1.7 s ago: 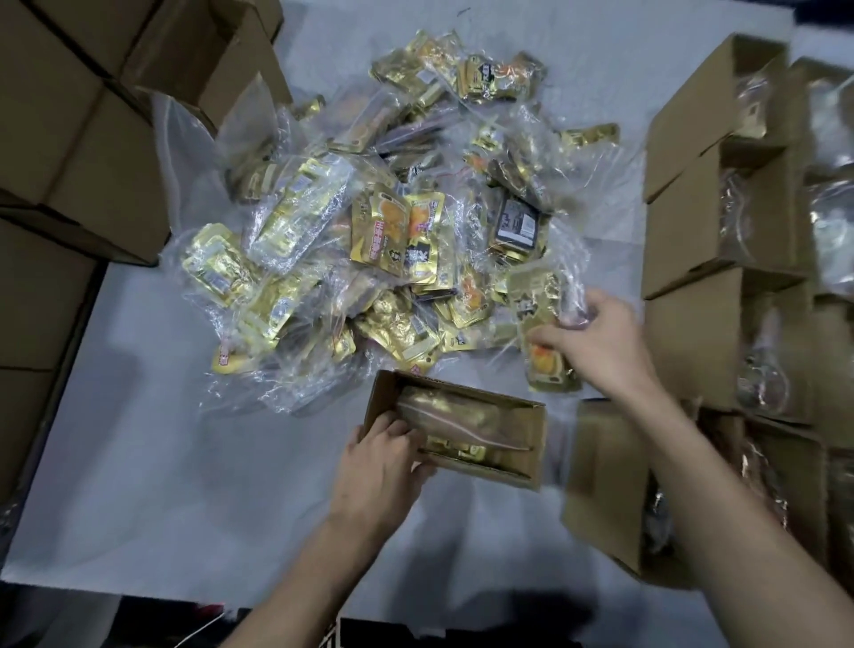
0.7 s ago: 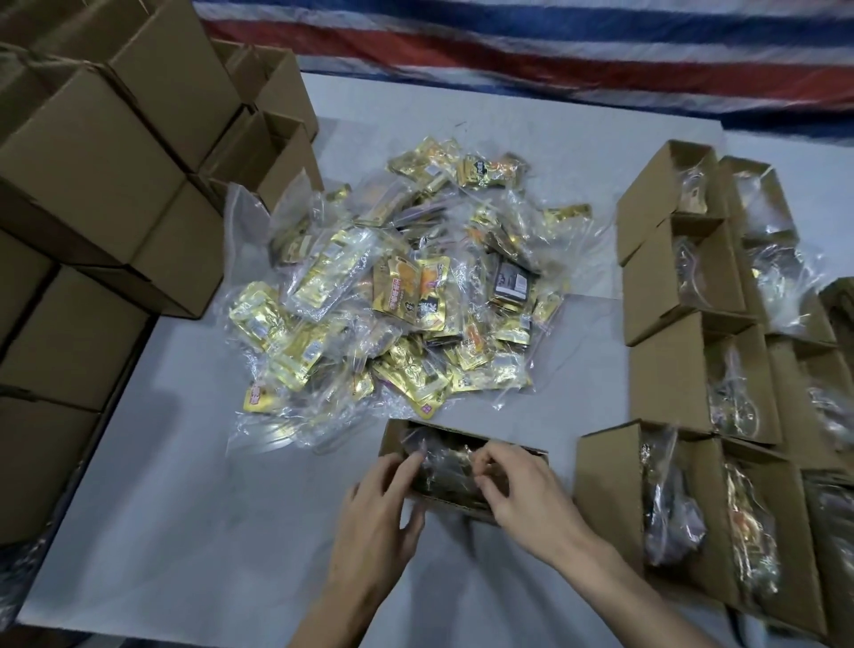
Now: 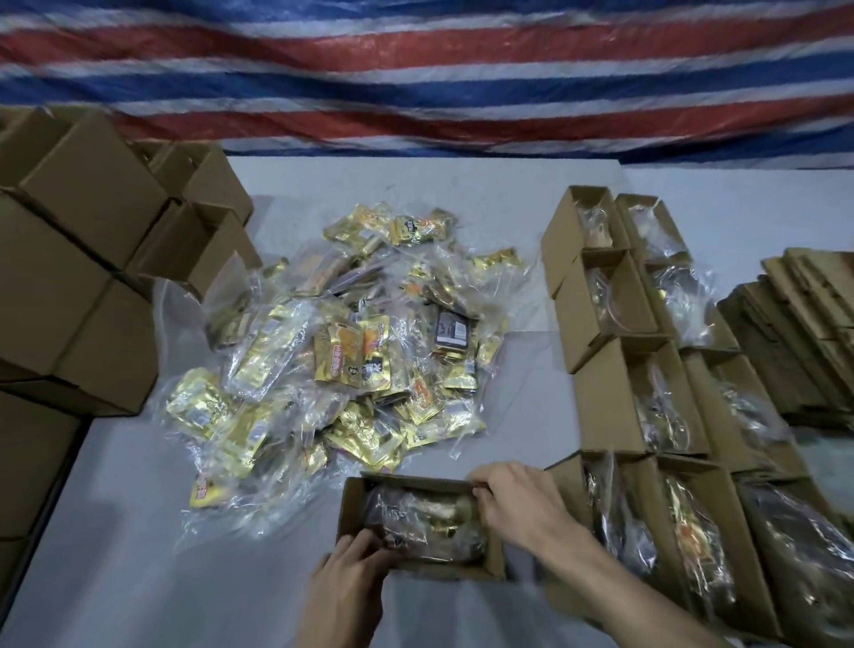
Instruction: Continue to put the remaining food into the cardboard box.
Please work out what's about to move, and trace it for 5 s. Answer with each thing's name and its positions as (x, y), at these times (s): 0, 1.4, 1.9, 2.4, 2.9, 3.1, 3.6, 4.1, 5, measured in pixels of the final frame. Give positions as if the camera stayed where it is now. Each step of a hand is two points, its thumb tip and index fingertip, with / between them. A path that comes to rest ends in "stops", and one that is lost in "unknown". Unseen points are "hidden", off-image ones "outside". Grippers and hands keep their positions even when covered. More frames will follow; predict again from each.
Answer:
small open cardboard box: (422, 528) (573, 396) (562, 391) stops
clear bag of gold snack packets: (424, 525) (571, 393) (566, 383) stops
small open cardboard box: (44, 287) (44, 287) (44, 287) (44, 287) (44, 287) (44, 287) (49, 294) outside (367, 587)
left hand: (392, 618)/(408, 587) (535, 360)/(551, 368) (539, 366)/(562, 370) (474, 372)/(503, 356) (167, 346)/(174, 341) outside outside outside (264, 643)/(263, 627)
right hand: (479, 485)/(469, 482) (609, 404)/(620, 385) (585, 385)/(585, 372) (515, 356)/(508, 340) (264, 348)/(244, 338) (172, 340)/(143, 333) (165, 357)/(131, 347) (178, 339)/(174, 314) (415, 597)/(411, 535)

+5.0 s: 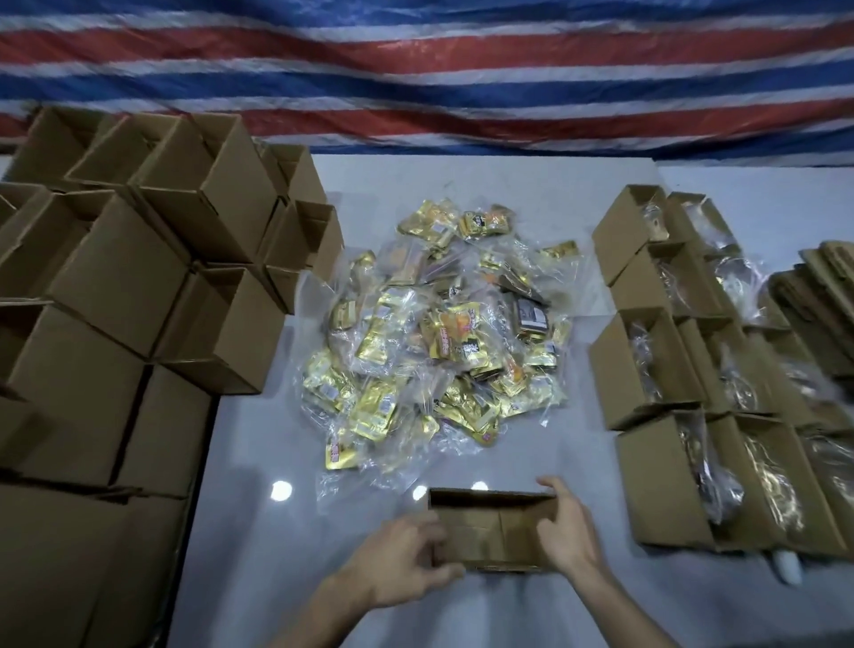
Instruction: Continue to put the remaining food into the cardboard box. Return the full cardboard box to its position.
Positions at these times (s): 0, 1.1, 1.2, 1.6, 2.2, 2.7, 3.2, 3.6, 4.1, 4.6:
small open cardboard box: (494, 530) (453, 511) (452, 511) (460, 506) (492, 541) (492, 541) (492, 537) (494, 533) (497, 546) (501, 559)
clear bag of gold snack packets: (378, 408) (390, 405) (388, 406) (380, 428) (474, 441) (486, 504) (492, 487) (508, 456) (475, 505) (475, 497)
left hand: (458, 561)/(444, 553) (347, 433)/(365, 431) (341, 437)/(363, 431) (343, 435)/(358, 436) (420, 460)/(428, 451) (417, 489)/(437, 479) (406, 514)/(430, 489) (412, 525)/(439, 486) (411, 521)/(439, 487) (418, 523)/(444, 479)
right hand: (554, 529)/(537, 484) (507, 484)/(499, 466) (505, 483)/(498, 464) (484, 453)/(497, 401) (523, 410)/(532, 427) (527, 443)/(535, 457) (541, 428)/(548, 445) (561, 412)/(576, 437) (495, 511)/(493, 501) (504, 492)/(496, 493)

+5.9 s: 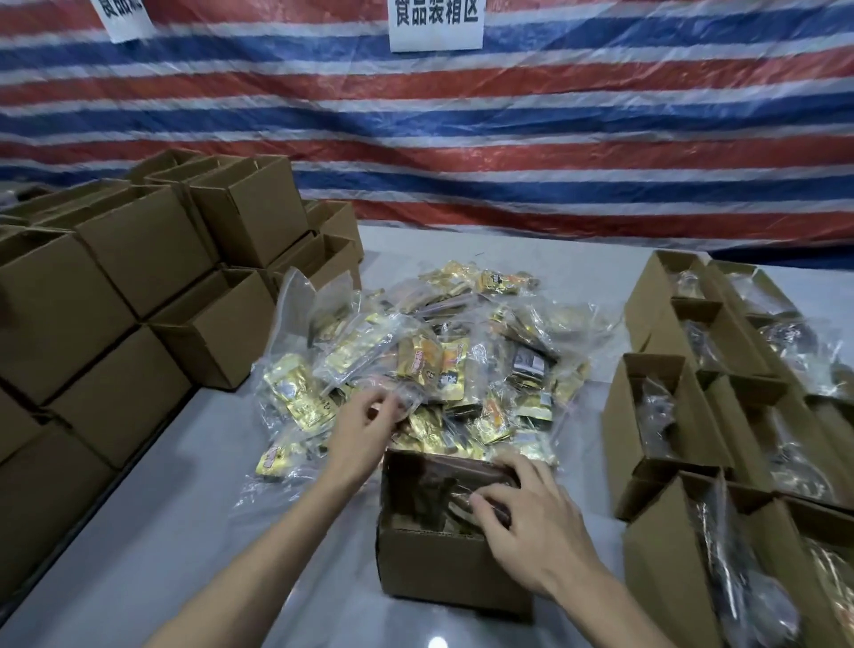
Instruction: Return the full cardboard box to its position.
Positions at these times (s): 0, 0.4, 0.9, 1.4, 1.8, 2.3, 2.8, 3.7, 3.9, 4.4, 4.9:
small open cardboard box: (456, 532) (452, 524) (454, 539) (449, 553) (453, 570) (455, 570) (449, 551) (457, 538) (463, 539) (581, 298) (629, 276)
clear bag of gold snack packets: (454, 498) (456, 500) (454, 504) (464, 510) (485, 504) hidden hidden hidden hidden hidden hidden
clear bag of gold snack packets: (392, 397) (393, 395) (423, 361) (410, 378) (426, 450) (453, 480) (463, 501) (465, 501) (475, 493) (607, 262) (636, 251)
left hand: (398, 398)/(406, 413) (395, 403)/(392, 386) (374, 337)/(384, 354) (327, 333)/(351, 348) (361, 417)/(372, 397) (412, 467)/(428, 469) (438, 521)/(428, 511) (456, 484)/(454, 480) (458, 475)/(454, 460) (522, 364)/(520, 328) (576, 331)/(589, 322)
right hand: (473, 494)/(469, 492) (470, 497)/(471, 491) (464, 504)/(469, 496) (448, 536)/(470, 505) (443, 535)/(477, 506) (434, 553)/(472, 499) (477, 532)/(484, 525) (490, 516)/(498, 517) (499, 518)/(496, 490) (608, 310)/(619, 300) (644, 278)/(655, 275)

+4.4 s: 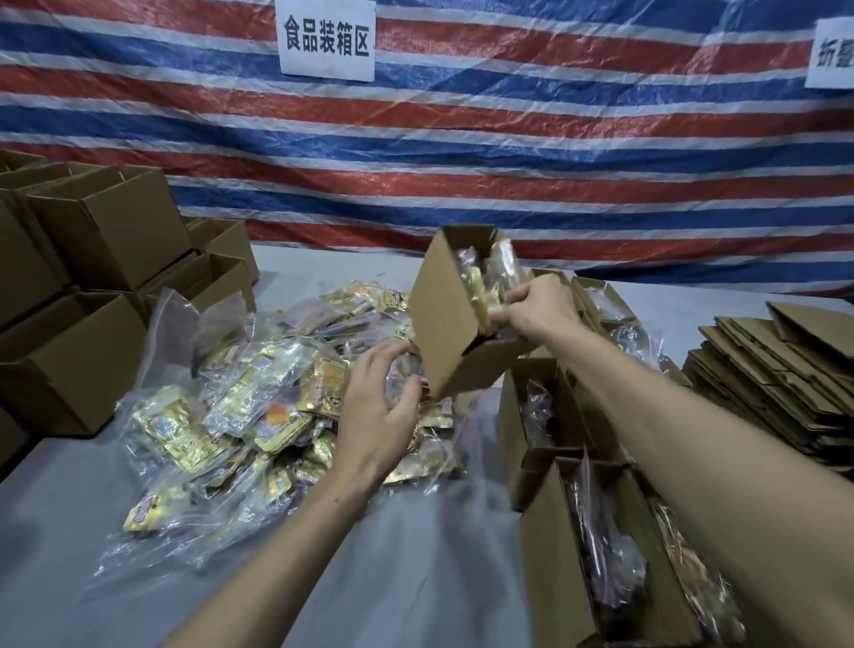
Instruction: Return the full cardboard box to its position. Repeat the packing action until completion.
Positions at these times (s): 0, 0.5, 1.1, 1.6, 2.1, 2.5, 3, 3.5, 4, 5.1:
small open cardboard box: (467, 310) (509, 290) (515, 334) (522, 341) stops
clear bag of gold snack packets: (486, 278) (512, 268) (515, 319) (531, 332) stops
small open cardboard box: (69, 363) (69, 363) (69, 363) (69, 363) (69, 363) (69, 363) (98, 363) (109, 366) (29, 421) (376, 547)
left hand: (413, 373)/(410, 339) (462, 340)/(473, 331) (445, 408)/(452, 406) (428, 424)/(436, 426) (368, 396)/(373, 395) (152, 390)/(148, 373) (16, 386)/(19, 347) (34, 355)/(36, 351) (71, 348)/(54, 350) (281, 511)/(306, 495)
right hand: (488, 319)/(496, 311) (519, 292)/(528, 289) (528, 333)/(535, 331) (529, 331)/(547, 343) (439, 334)/(445, 337) (318, 399)/(308, 392) (255, 412)/(239, 404) (272, 404)/(252, 400) (254, 388)/(240, 376) (408, 543)/(412, 544)

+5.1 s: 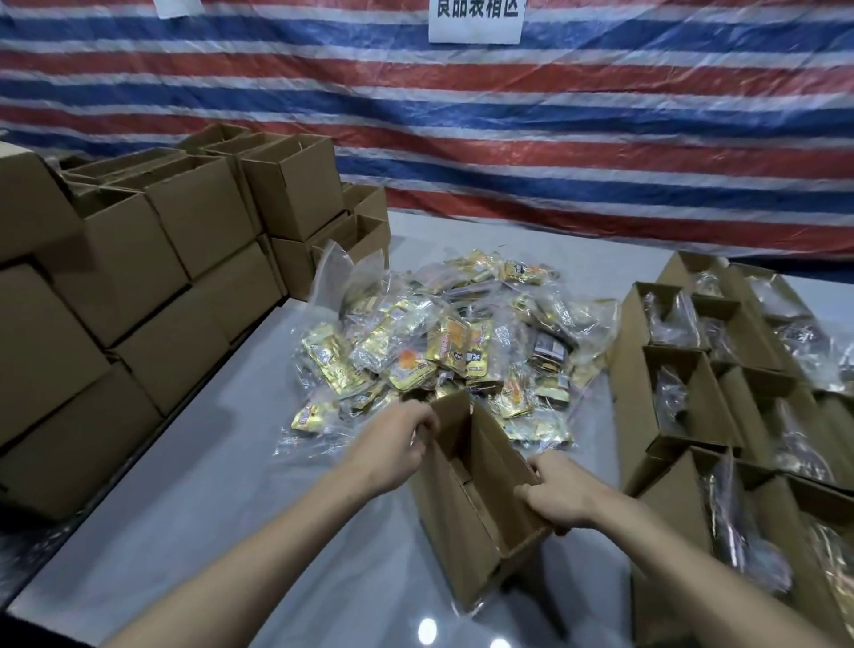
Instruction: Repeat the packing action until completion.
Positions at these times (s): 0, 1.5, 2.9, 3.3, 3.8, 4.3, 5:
small open cardboard box: (476, 497) (467, 502) (462, 485) (458, 484) (495, 504) (509, 502) (498, 500)
clear bag of gold snack packets: (394, 333) (435, 334) (498, 488) (475, 485) (515, 504) stops
clear bag of gold snack packets: hidden (387, 426) (387, 426) (387, 426) (387, 426) (413, 450) (401, 469)
left hand: (419, 436)/(440, 427) (444, 327)/(445, 320) (520, 477)/(512, 427) (442, 452)/(436, 448) (499, 501)/(491, 507) (390, 442)/(390, 416) (403, 499)/(377, 465)
right hand: (525, 490)/(529, 492) (545, 454)/(522, 427) (528, 485)/(526, 453) (535, 491)/(520, 443) (568, 491)/(563, 441) (580, 492)/(578, 455) (576, 498)/(580, 444)

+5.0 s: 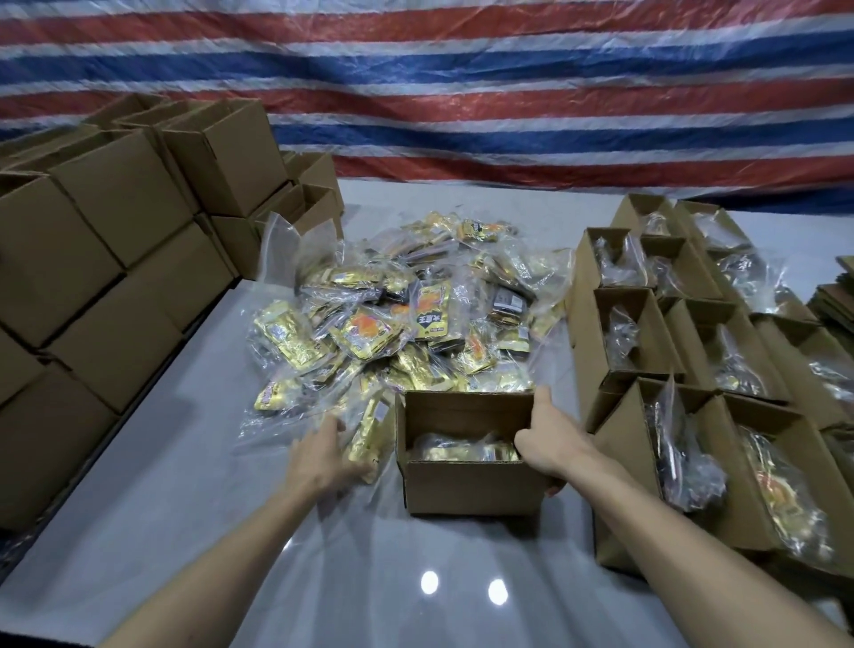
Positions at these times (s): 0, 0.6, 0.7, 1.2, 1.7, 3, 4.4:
small open cardboard box: (471, 453) (469, 457) (469, 457) (471, 467) (473, 465) (483, 446) (591, 143)
clear bag of gold snack packets: (367, 434) (360, 349) (383, 333) (487, 419) (487, 454) hidden hidden
left hand: (373, 463)/(345, 433) (346, 382)/(335, 350) (365, 363)/(355, 328) (447, 424)/(450, 395) (438, 452)/(454, 429) (460, 415)/(468, 408) (546, 188)/(552, 184)
right hand: (534, 439)/(537, 389) (533, 443)/(539, 397) (532, 443)/(539, 397) (533, 445)/(527, 406) (550, 448)/(520, 404) (486, 425)/(495, 429) (591, 126)/(597, 132)

